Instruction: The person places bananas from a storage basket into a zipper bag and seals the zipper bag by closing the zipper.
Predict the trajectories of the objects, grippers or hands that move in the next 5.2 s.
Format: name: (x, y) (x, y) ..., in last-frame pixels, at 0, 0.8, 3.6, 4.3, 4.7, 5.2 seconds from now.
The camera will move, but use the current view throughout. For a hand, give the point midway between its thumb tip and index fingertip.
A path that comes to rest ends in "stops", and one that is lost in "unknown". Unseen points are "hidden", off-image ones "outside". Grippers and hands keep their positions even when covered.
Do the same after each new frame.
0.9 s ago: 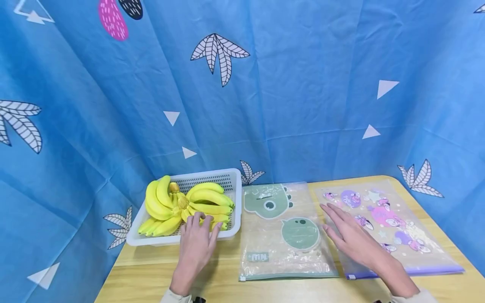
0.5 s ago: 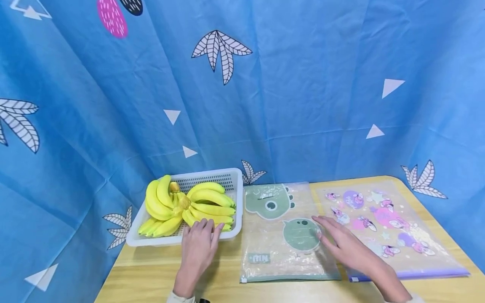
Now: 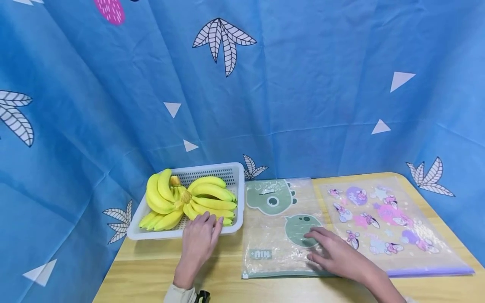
clear zipper bag with green dinosaur print: (287, 228) (280, 229) (313, 232) (317, 217) (306, 212) (297, 205)
left hand: (214, 228) (213, 224) (211, 225) (233, 225) (295, 214) (293, 208)
right hand: (302, 247) (300, 266) (348, 232) (335, 189) (317, 190) (314, 216)

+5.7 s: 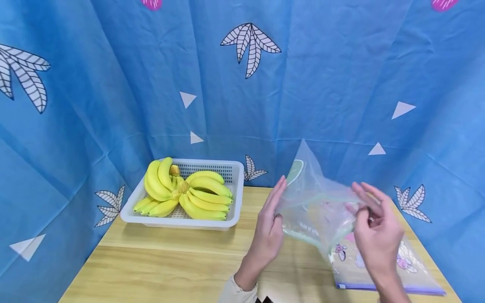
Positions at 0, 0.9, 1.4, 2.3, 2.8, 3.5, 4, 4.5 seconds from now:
clear zipper bag with green dinosaur print: (316, 205) (300, 198) (292, 204) (309, 202) (297, 204) stops
left hand: (280, 199) (264, 190) (261, 187) (271, 188) (264, 191) (231, 186) (200, 174) (190, 181)
right hand: (361, 196) (331, 175) (321, 190) (331, 173) (320, 178) stops

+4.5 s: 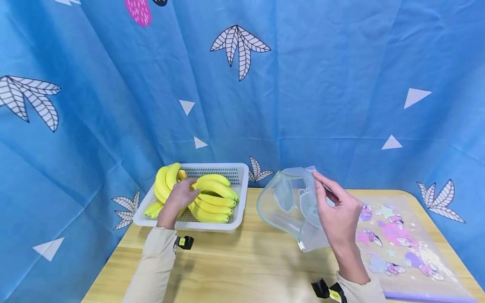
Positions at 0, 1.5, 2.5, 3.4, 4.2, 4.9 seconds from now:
clear zipper bag with green dinosaur print: (293, 206) (291, 207) (285, 207) (284, 209) (286, 214) (291, 213)
yellow banana bunch: (210, 206) (215, 206) (216, 203) (209, 210) (247, 207) (277, 227)
left hand: (193, 186) (193, 198) (195, 196) (187, 191) (234, 193) (276, 225)
right hand: (314, 179) (311, 182) (307, 181) (302, 183) (293, 193) (296, 198)

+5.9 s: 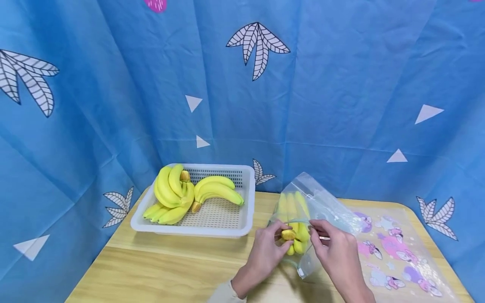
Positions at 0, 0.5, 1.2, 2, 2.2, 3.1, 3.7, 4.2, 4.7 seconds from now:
clear zipper bag with green dinosaur print: (312, 221) (309, 214) (298, 215) (299, 212) (302, 213) stops
yellow banana bunch: (294, 222) (293, 218) hidden hidden (302, 198) stops
right hand: (308, 227) (304, 238) (303, 244) (315, 235) (316, 233) (326, 228) (323, 228) stops

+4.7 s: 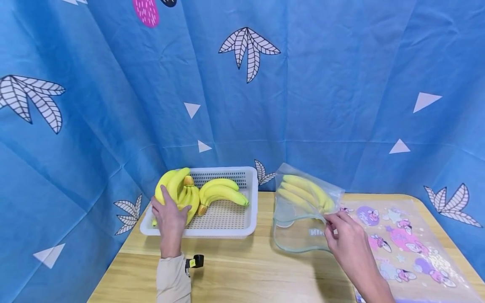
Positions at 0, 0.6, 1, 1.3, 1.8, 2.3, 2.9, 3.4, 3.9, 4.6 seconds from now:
yellow banana bunch: (171, 186) (168, 186) (165, 184) (164, 184) (166, 183) (168, 176) (213, 189) (267, 248) (296, 265) (291, 229)
left hand: (170, 196) (160, 195) (148, 194) (148, 192) (152, 189) (154, 187) (189, 198) (246, 242) (278, 265) (284, 234)

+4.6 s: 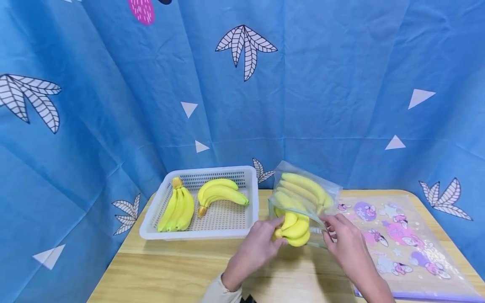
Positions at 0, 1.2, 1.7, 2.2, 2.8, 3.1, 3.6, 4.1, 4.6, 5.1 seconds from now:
yellow banana bunch: (305, 190) (310, 186) stops
yellow banana bunch: (293, 226) hidden (305, 203) (306, 205) stops
right hand: (320, 226) (331, 246) (339, 241) (334, 244) (339, 238) (339, 238) (330, 241) (328, 244) (328, 243) (335, 245)

